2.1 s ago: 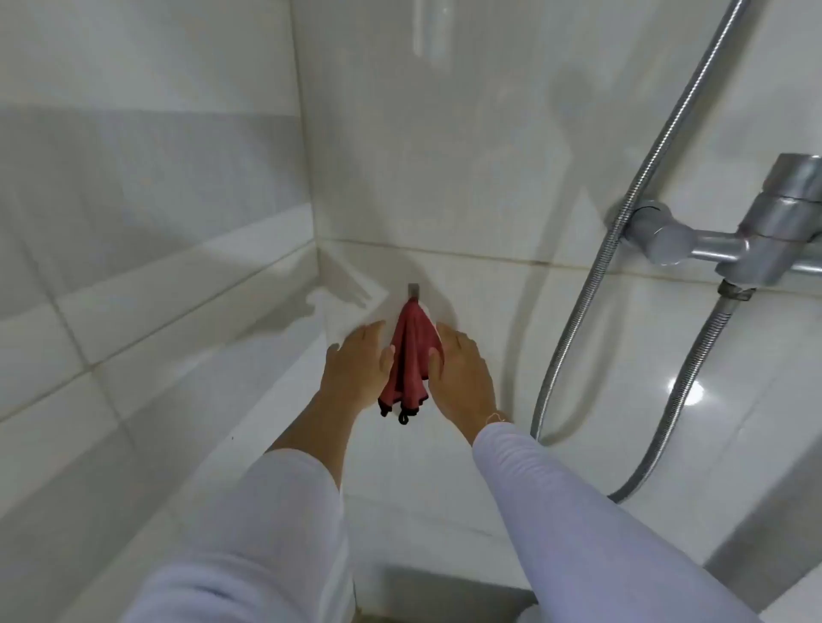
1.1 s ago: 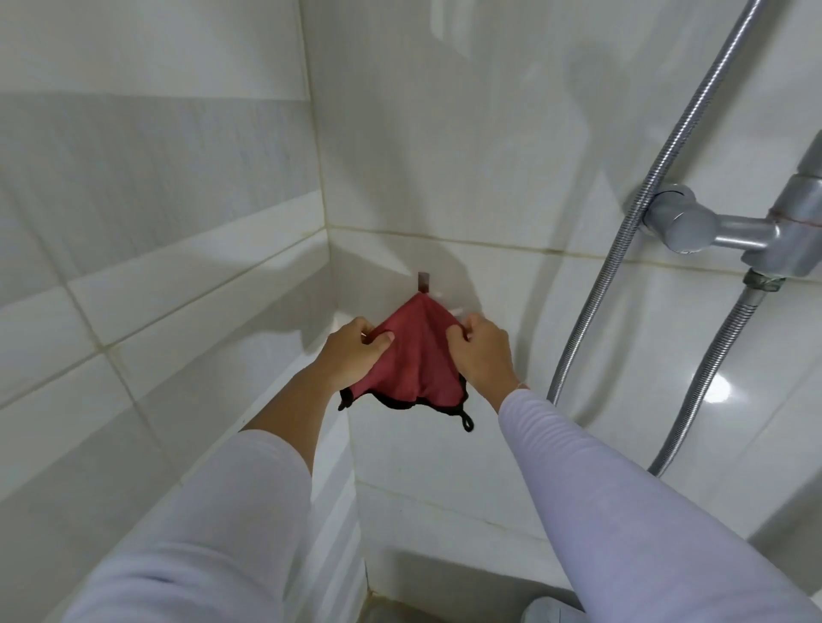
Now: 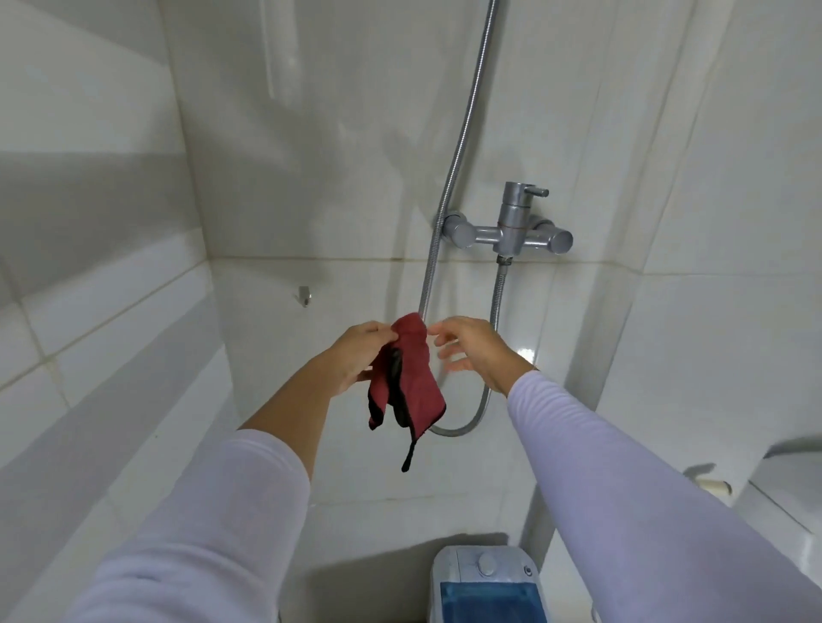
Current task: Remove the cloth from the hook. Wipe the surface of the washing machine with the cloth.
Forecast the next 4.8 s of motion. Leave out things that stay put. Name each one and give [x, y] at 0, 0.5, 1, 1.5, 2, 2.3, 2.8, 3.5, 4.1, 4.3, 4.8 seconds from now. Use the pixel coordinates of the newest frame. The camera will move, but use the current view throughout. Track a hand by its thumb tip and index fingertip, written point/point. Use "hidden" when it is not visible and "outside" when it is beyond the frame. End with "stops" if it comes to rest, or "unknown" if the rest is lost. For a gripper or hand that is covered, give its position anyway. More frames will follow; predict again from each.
red cloth with black trim: [407, 379] [539, 409] [582, 460] [542, 544] [539, 581] [550, 600] [553, 564] [516, 548] [524, 573] [527, 578] [543, 593]
left hand: [395, 338]/[403, 341] [513, 351]/[522, 380] [572, 454]/[563, 438] [527, 534]/[530, 528] [535, 561]/[527, 566] [534, 568]/[544, 574] [509, 608]/[494, 567] [498, 615]/[488, 559] stops
right hand: [438, 330]/[425, 335] [537, 378]/[527, 372] [585, 450]/[591, 410] [553, 540]/[553, 526] [541, 562]/[546, 575] [543, 585]/[541, 589] [558, 563]/[561, 555] [522, 558]/[513, 550] [538, 587]/[516, 567] [535, 593]/[520, 571] [547, 600]/[535, 592]

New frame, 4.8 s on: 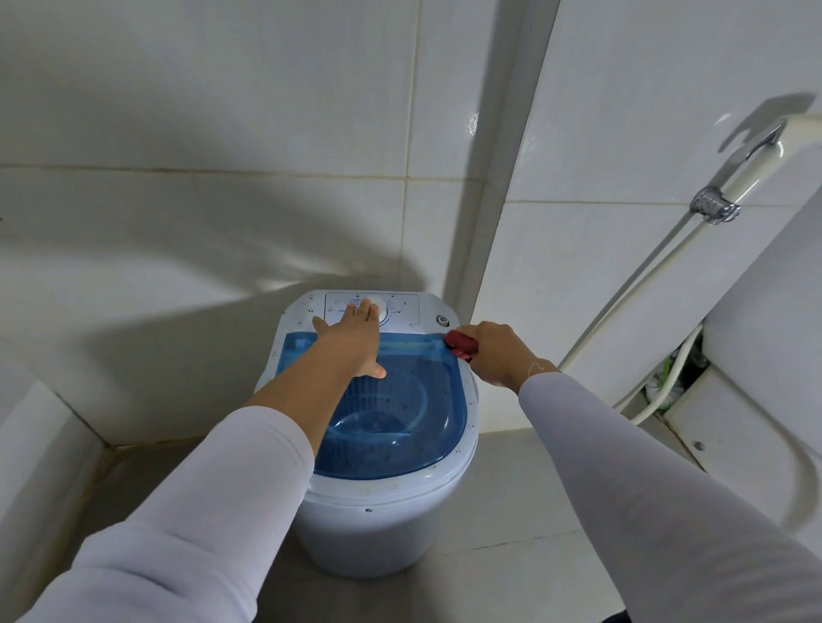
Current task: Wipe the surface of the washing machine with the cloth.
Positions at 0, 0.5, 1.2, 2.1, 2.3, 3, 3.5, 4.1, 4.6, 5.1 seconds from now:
red cloth with black trim: [461, 343] [494, 346] [469, 374] [476, 436] [471, 450] [468, 453] [411, 492] [372, 521] [399, 425] [323, 476]
left hand: [380, 375]/[371, 302] [383, 373]/[371, 305] [373, 443]/[361, 350] [377, 442]/[363, 357] [378, 442]/[365, 354] [339, 471]/[326, 371] [337, 472]/[322, 373] [338, 464]/[300, 378] [365, 498]/[244, 467] [377, 484]/[254, 471]
right hand: [465, 350]/[448, 343] [496, 345]/[480, 336] [474, 378]/[454, 373] [487, 438]/[460, 428] [485, 454]/[456, 443] [473, 460]/[455, 444] [417, 492]/[405, 489] [389, 534]/[349, 504] [418, 420]/[372, 426] [342, 460]/[308, 495]

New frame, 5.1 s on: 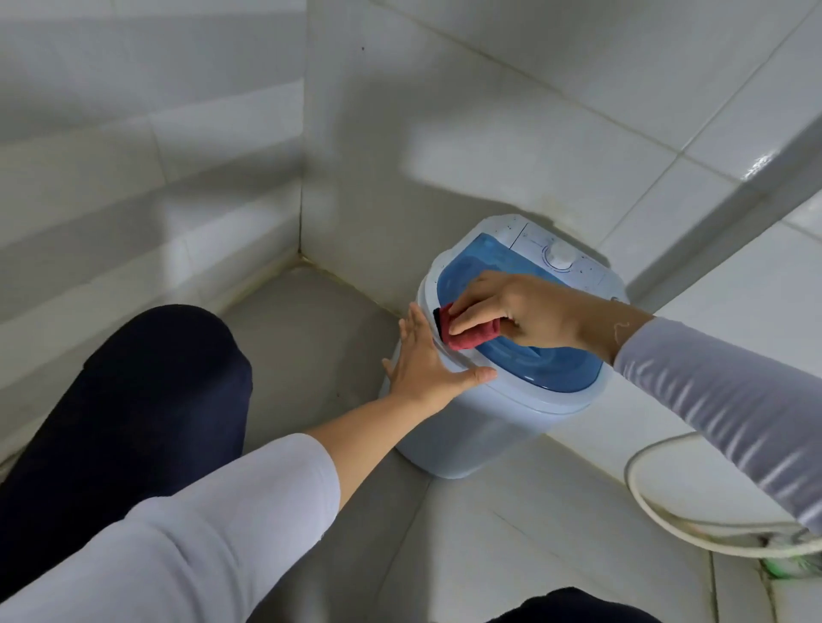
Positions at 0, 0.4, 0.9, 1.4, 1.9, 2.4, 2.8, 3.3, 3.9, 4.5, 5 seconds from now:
red cloth with black trim: [469, 329] [469, 332] [457, 329] [438, 287] [455, 245] [444, 254] [450, 243] [478, 214] [489, 224] [501, 211] [536, 213]
left hand: [495, 368]/[413, 304] [497, 369]/[413, 302] [497, 370]/[420, 304] [497, 369]/[414, 304] [467, 316]/[404, 269] [456, 311]/[420, 255] [457, 312]/[430, 256] [458, 295]/[434, 244] [464, 276]/[463, 233] stops
right hand: [488, 328]/[451, 333] [479, 354]/[453, 328] [476, 327]/[436, 328] [441, 288]/[415, 281] [458, 237]/[428, 218] [439, 257]/[423, 248] [449, 248]/[431, 242] [485, 215]/[467, 209] [495, 246]/[473, 231] [504, 215]/[490, 213] [547, 214]/[528, 213]

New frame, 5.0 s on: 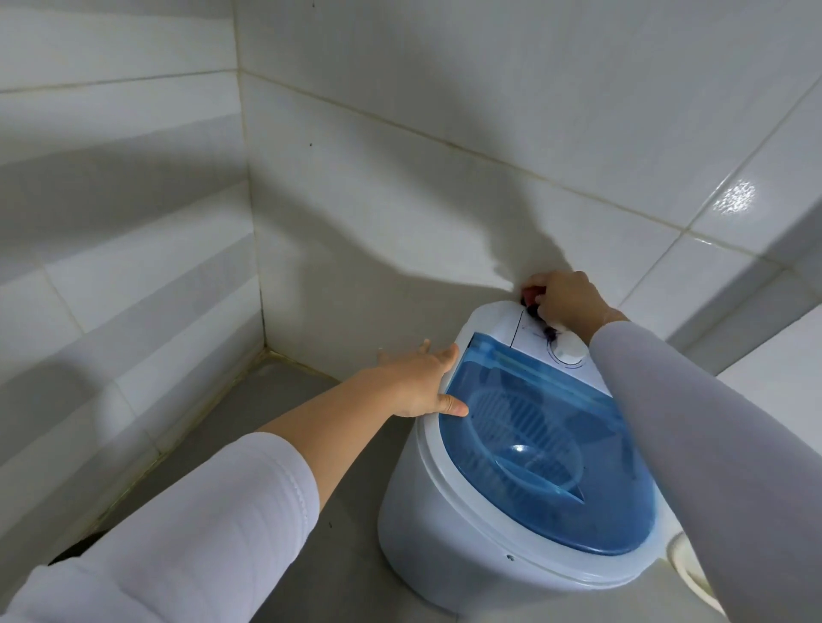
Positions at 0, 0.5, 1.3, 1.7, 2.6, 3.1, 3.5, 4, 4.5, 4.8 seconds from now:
red cloth with black trim: [533, 301] [540, 315] [555, 357] [603, 309] [596, 346] [592, 375] [597, 404] [585, 351] [582, 373] [586, 347]
left hand: [467, 406]/[456, 342] [465, 405]/[456, 338] [469, 396]/[460, 335] [515, 361]/[501, 309] [516, 360]/[509, 311] [516, 361]/[507, 312] [519, 366]/[506, 313] [493, 368]/[480, 323] [495, 367]/[482, 322] [473, 395]/[468, 326]
right hand: [547, 301]/[522, 300] [546, 318]/[534, 292] [579, 360]/[538, 351] [634, 308]/[582, 296] [611, 350]/[578, 331] [607, 377]/[585, 354] [599, 393]/[565, 378] [592, 338]/[564, 324] [582, 366]/[556, 356] [605, 327]/[558, 317]

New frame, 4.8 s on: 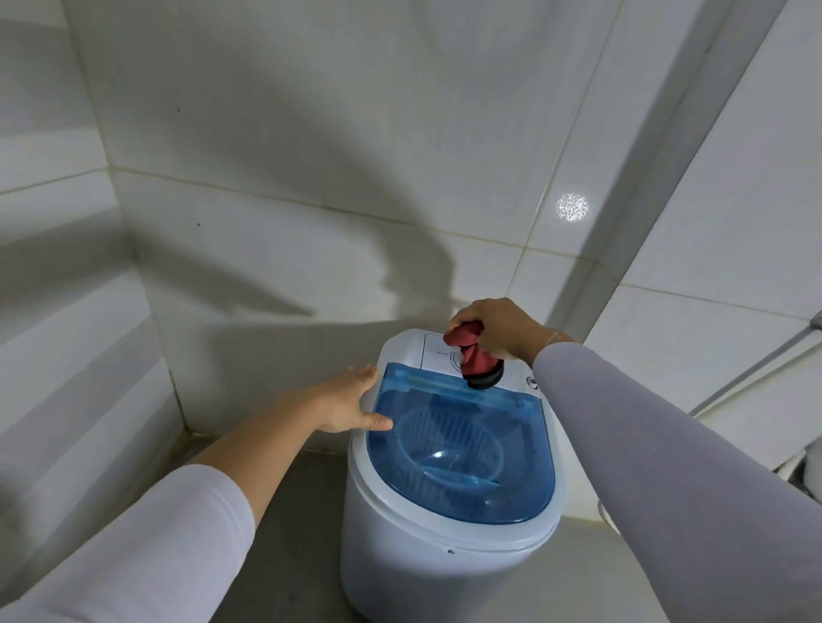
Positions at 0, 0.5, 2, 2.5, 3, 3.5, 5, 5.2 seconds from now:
red cloth with black trim: [474, 353] [387, 364] [420, 376] [481, 388] [527, 403] [421, 380] [488, 419] [517, 431]
left hand: [393, 418]/[378, 359] [379, 463]/[364, 387] [379, 462]/[365, 391] [376, 462]/[363, 393] [377, 462]/[361, 394] stops
right hand: [483, 334]/[448, 334] [400, 379]/[375, 359] [428, 387]/[425, 368] [491, 406]/[484, 387] [541, 419]/[527, 398] [440, 390]/[412, 367] [497, 430]/[477, 419] [525, 439]/[504, 428]

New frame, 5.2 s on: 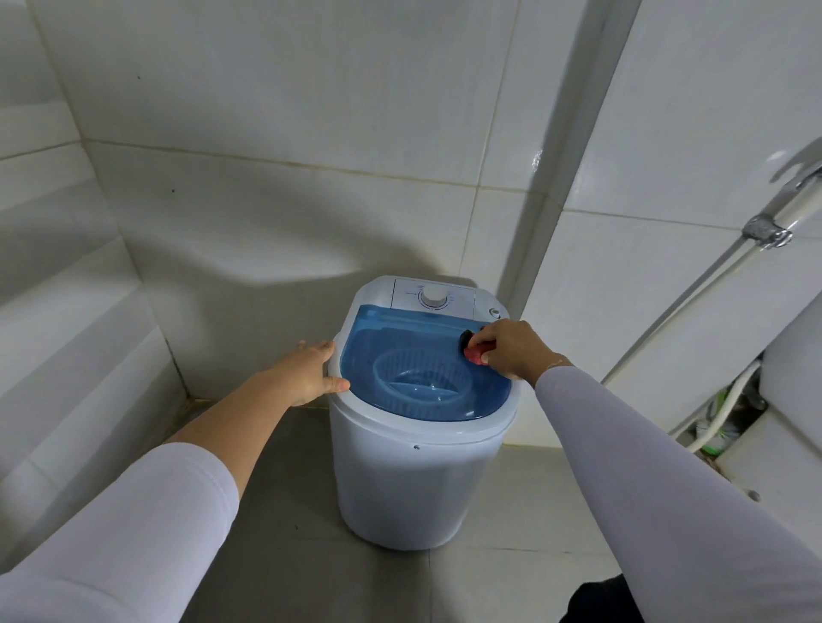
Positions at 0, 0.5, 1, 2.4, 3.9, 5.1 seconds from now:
red cloth with black trim: [477, 349] [476, 334] [353, 348] [458, 358] [368, 366] [494, 385]
left hand: [350, 379]/[333, 334] [355, 381]/[338, 338] [359, 389]/[333, 343] [355, 389]/[329, 345] [367, 405]/[325, 347] [365, 407]/[330, 351]
right hand: [483, 355]/[465, 349] [485, 343]/[470, 336] [360, 347]/[340, 337] [463, 364]/[447, 356] [377, 364]/[355, 360] [502, 390]/[483, 382]

